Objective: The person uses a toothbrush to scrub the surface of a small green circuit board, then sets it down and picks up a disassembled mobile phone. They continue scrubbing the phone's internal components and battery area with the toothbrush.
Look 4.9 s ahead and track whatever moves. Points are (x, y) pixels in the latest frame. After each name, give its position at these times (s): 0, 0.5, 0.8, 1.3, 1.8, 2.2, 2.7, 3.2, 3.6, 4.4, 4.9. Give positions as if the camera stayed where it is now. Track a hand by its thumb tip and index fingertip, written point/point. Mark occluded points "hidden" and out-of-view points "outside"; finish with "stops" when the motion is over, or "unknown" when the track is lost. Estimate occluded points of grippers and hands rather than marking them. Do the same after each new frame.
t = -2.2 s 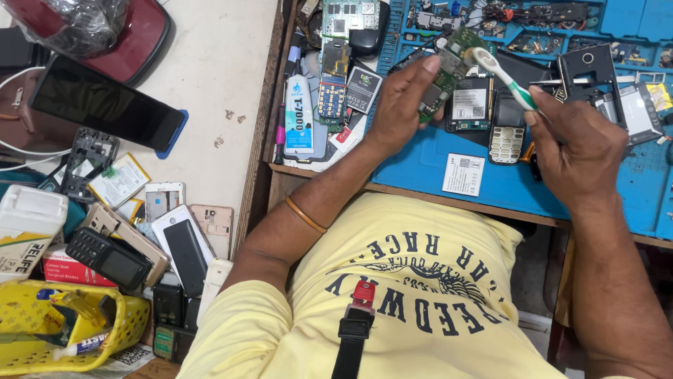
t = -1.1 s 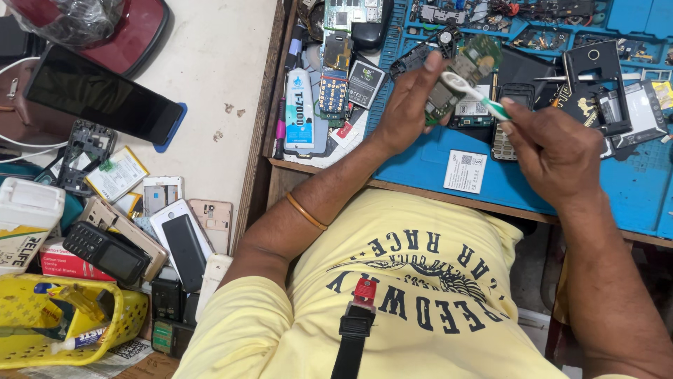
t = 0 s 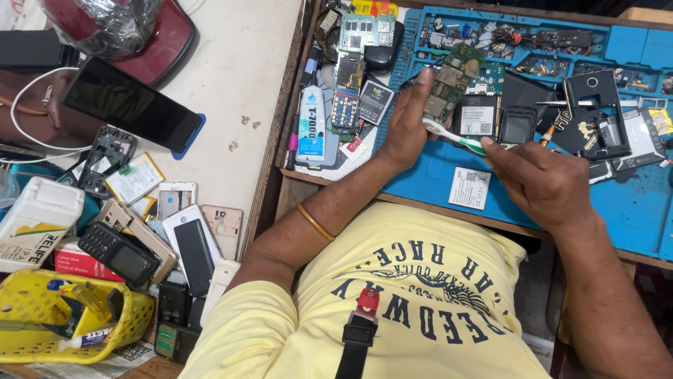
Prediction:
small green circuit board: (449, 84) (439, 74) (451, 84) (461, 99) (464, 109) (474, 119) (458, 101) (456, 105) (456, 109) (471, 111) (442, 86)
white and green toothbrush: (478, 147) (488, 141) (506, 125) (502, 122) (508, 118) (520, 117) (526, 118) (509, 131) (505, 128) (499, 140) (499, 134)
left hand: (425, 73)/(455, 105) (414, 69)/(453, 77) (429, 74)/(465, 94) (443, 82)/(475, 107) (447, 92)/(480, 117) (459, 104)/(470, 138) (442, 84)/(472, 112) (440, 85)/(462, 117) (437, 89)/(471, 113) (445, 93)/(471, 129) (417, 81)/(463, 89)
right hand: (491, 164)/(486, 143) (508, 156)/(497, 138) (513, 142)/(512, 117) (511, 140)/(515, 119) (518, 139)/(522, 115) (527, 135)/(532, 112) (533, 134)/(539, 114) (523, 148)/(521, 126) (516, 143)/(518, 123) (520, 148)/(512, 136) (511, 148)/(507, 135)

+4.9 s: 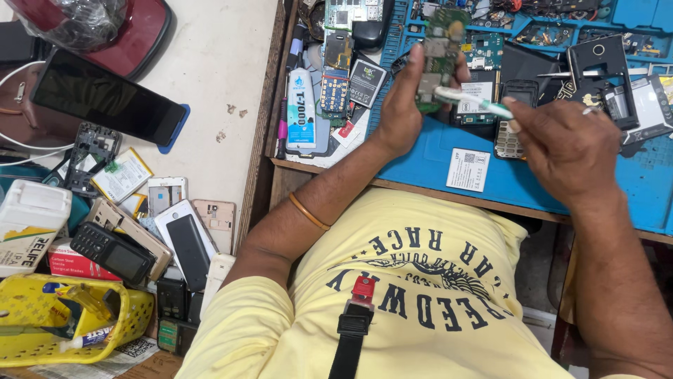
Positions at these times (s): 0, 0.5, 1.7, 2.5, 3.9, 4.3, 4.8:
small green circuit board: (440, 60) (443, 58) (452, 58) (451, 70) (456, 74) (453, 75) (445, 68)
white and green toothbrush: (501, 111) (475, 121) (505, 99) (529, 89) (532, 99) (520, 100) (509, 114)
left hand: (412, 55)/(462, 62) (420, 47)/(480, 70) (428, 49)/(465, 73) (435, 50)/(472, 62) (437, 54)/(474, 69) (437, 55)/(469, 67) (426, 51)/(456, 58)
right hand: (514, 125)/(509, 111) (489, 138)/(487, 119) (511, 113)/(517, 92) (537, 110)/(547, 84) (541, 124)/(546, 100) (535, 121)/(532, 104) (521, 140)/(520, 108)

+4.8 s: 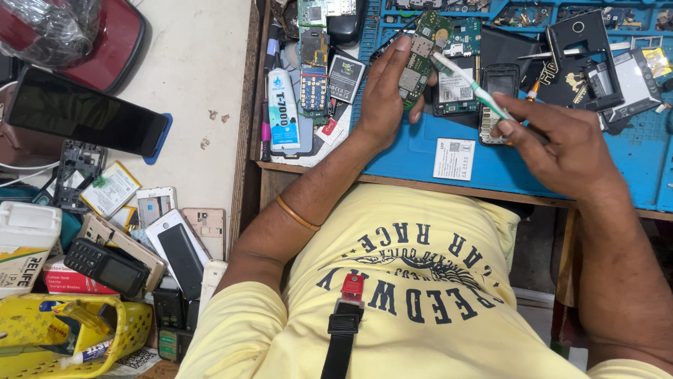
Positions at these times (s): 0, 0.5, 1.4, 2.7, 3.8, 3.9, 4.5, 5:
small green circuit board: (422, 59) (423, 57) (421, 57) (415, 46) (403, 35) (396, 32) (436, 48) (441, 58)
white and green toothbrush: (490, 102) (488, 89) (483, 99) (508, 87) (461, 109) (474, 103) (491, 85) (485, 87)
left hand: (401, 43)/(433, 48) (403, 43)/(436, 50) (396, 36)/(435, 49) (393, 37)/(436, 32) (376, 29)/(421, 15) (369, 26)/(414, 11) (409, 41)/(453, 33) (417, 50)/(453, 43)
right hand: (504, 127)/(501, 95) (502, 120)/(498, 91) (505, 125)/(491, 102) (515, 110)/(523, 84) (476, 130)/(469, 107) (492, 125)/(481, 109) (506, 110)/(502, 88) (505, 105)/(489, 87)

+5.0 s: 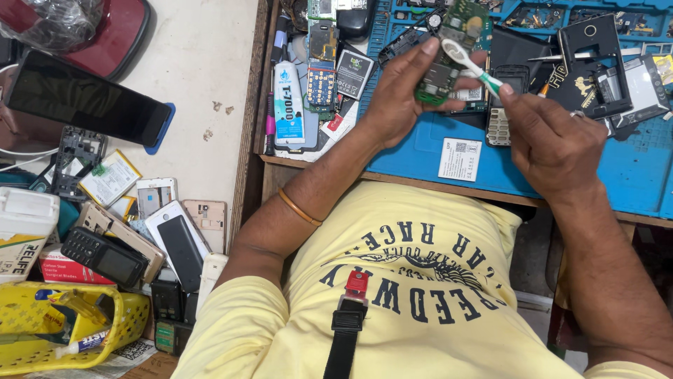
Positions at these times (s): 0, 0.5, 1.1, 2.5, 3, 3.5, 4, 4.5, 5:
small green circuit board: (450, 55) (447, 57) (438, 58) (452, 76) (458, 75) (472, 133) (482, 91) (456, 81) (453, 92)
white and green toothbrush: (494, 85) (517, 76) (509, 83) (512, 78) (532, 66) (514, 83) (512, 82) (534, 82) (511, 88)
left hand: (427, 46)/(463, 40) (428, 49)/(463, 56) (421, 47)/(452, 52) (440, 61)/(467, 69) (441, 63)/(466, 74) (475, 114)/(487, 130) (463, 99)/(481, 64) (438, 70)/(475, 55) (441, 68)/(476, 34)
right hand: (513, 105)/(498, 85) (520, 96)/(526, 73) (514, 111)/(517, 83) (518, 100)/(519, 76) (537, 89)/(544, 68) (513, 113)/(511, 101) (510, 114)/(515, 108) (534, 103)/(551, 64) (518, 114)/(523, 84)

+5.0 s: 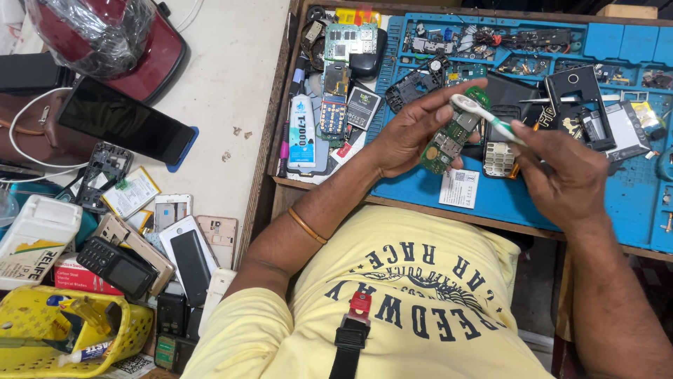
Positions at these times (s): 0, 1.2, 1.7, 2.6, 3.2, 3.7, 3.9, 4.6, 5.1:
small green circuit board: (454, 131) (452, 115) (458, 126) (453, 115) (449, 113) (465, 138) (452, 117) (438, 87) (441, 88)
white and green toothbrush: (506, 130) (510, 127) (509, 126) (506, 126) (495, 126) (496, 126) (490, 129) (478, 133) (479, 129)
left hand: (444, 110)/(473, 84) (441, 101)/(459, 69) (448, 109)/(471, 76) (442, 102)/(458, 71) (437, 99)/(452, 61) (461, 125)/(481, 88) (444, 105)/(459, 65) (449, 107)/(445, 66) (445, 108)/(445, 60)
right hand: (513, 152)/(516, 126) (510, 148)/(516, 120) (510, 147)/(514, 122) (508, 148)/(515, 123) (503, 147)/(504, 125) (502, 144)/(507, 127) (497, 147)/(500, 129) (481, 158)/(489, 127) (481, 156)/(488, 125)

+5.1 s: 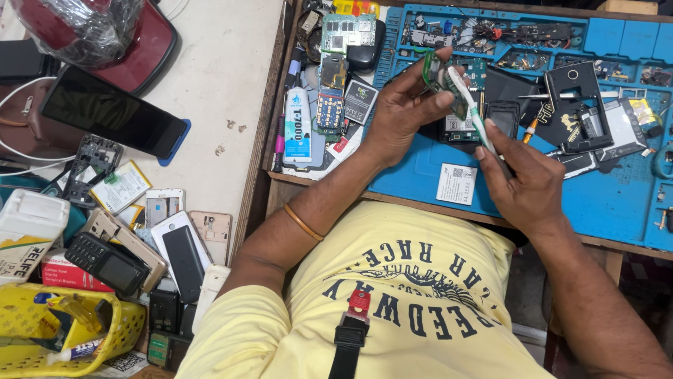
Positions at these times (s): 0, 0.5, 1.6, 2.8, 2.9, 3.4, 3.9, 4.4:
small green circuit board: (442, 82) (430, 82) (444, 101) (439, 98) (436, 103) (438, 101) (449, 100) (429, 85)
white and green toothbrush: (478, 124) (505, 122) (475, 135) (460, 145) (481, 130) (465, 139) stops
left hand: (445, 102)/(446, 54) (412, 63)/(417, 26) (437, 126)/(458, 55) (411, 128)/(462, 52) (406, 131)/(465, 55) (390, 98)/(472, 66) (408, 109)/(469, 61) (399, 106)/(444, 47)
right hand: (480, 152)/(488, 121) (502, 146)/(513, 118) (485, 157)/(488, 129) (472, 166)/(474, 139) (487, 152)/(489, 128) (474, 159)/(476, 132) stops

